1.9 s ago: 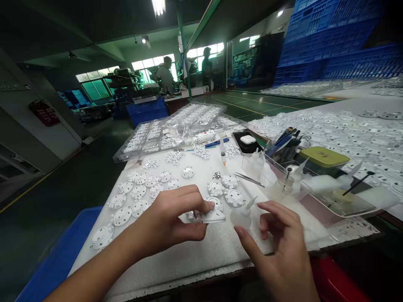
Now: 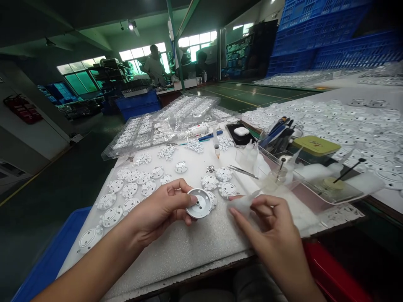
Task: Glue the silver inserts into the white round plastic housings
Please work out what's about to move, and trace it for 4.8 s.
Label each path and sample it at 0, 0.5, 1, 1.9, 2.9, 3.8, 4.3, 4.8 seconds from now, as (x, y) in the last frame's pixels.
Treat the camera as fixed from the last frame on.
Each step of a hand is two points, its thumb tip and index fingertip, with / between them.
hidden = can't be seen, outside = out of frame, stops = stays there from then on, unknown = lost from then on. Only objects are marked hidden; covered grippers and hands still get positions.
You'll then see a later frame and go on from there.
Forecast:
white round plastic housing: (198, 203) (200, 206) (206, 217) (207, 222) (229, 243) (217, 232) (216, 245) (217, 242)
thin metal pick with black end: (280, 169) (278, 162) (281, 213) (354, 167) (283, 172) stops
left hand: (201, 198)/(190, 196) (203, 199)/(191, 199) (211, 210)/(197, 207) (211, 217)/(198, 211) (210, 147)/(206, 153) (207, 166)/(204, 167) (215, 244)/(216, 239) (206, 247)/(212, 245)
right hand: (234, 212)/(251, 203) (278, 164)/(283, 162) (317, 219)/(306, 218) outside/(366, 169) (236, 250)/(231, 241) (228, 243)/(228, 230) (221, 250)/(216, 235) (225, 246)/(224, 233)

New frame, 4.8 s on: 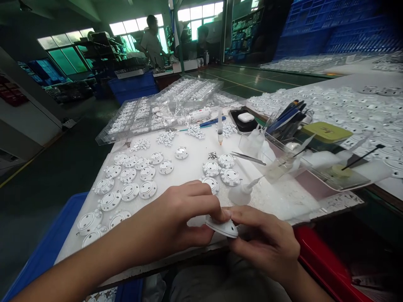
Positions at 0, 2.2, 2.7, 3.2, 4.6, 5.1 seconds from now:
white round plastic housing: (222, 226) (219, 206) (222, 215) (212, 201) (221, 213) (228, 229)
left hand: (210, 231)/(217, 229) (223, 202)/(209, 196) (226, 210)/(211, 199) (211, 207)/(206, 200) (223, 208)/(208, 200) (231, 224)/(215, 212)

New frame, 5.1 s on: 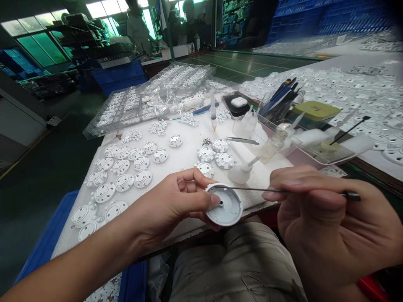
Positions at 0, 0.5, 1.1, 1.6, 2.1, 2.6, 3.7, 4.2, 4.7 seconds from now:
white round plastic housing: (224, 205) (220, 200) (223, 205) (225, 206) (295, 207) (280, 171) (281, 172) (271, 191) (228, 205)
thin metal pick with black end: hidden (355, 118) (328, 119) (282, 138) stops
left hand: (227, 199)/(211, 190) (229, 195)/(212, 188) (230, 199)/(211, 189) (229, 203)/(212, 191) (238, 143)/(230, 119) (219, 110)/(217, 110) (208, 92)/(205, 93) (182, 107)/(177, 115) unknown

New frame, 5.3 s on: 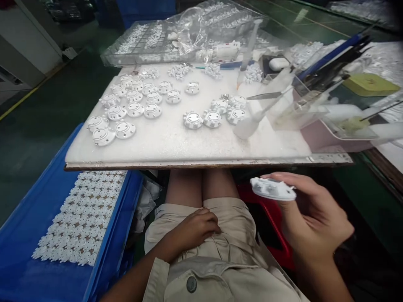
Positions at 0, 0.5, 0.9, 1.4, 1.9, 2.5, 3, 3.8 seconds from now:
white round plastic housing: (273, 189) (277, 214) (242, 203) (234, 154) (190, 134) (184, 124) (175, 108) (177, 110)
translucent glue squeeze bottle: (246, 128) (246, 128) (246, 128) (246, 128) (246, 128) (256, 97) (237, 87) (246, 89)
tiny silver-white insert: hidden (201, 217) (233, 179) hidden hidden hidden hidden hidden
left hand: (217, 234)/(223, 234) (204, 220)/(207, 221) (236, 210)/(242, 195) (235, 173)/(255, 134) (181, 143)/(193, 124) (182, 127)/(177, 122) (178, 100)/(171, 110) (180, 102)/(172, 111)
right hand: (271, 190)/(273, 176) (286, 217)/(280, 203) (256, 202)/(240, 180) (252, 159)/(233, 142) (271, 145)/(278, 141) (246, 103)/(251, 85) (222, 96)/(235, 62) (242, 93)/(253, 80)

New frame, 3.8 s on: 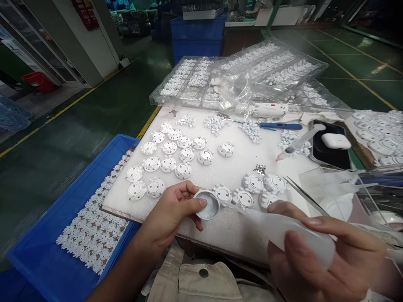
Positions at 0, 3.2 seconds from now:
white round plastic housing: (207, 204) (262, 297)
translucent glue squeeze bottle: (291, 237) (276, 242)
left hand: (211, 199)/(201, 198) (271, 289)/(240, 254)

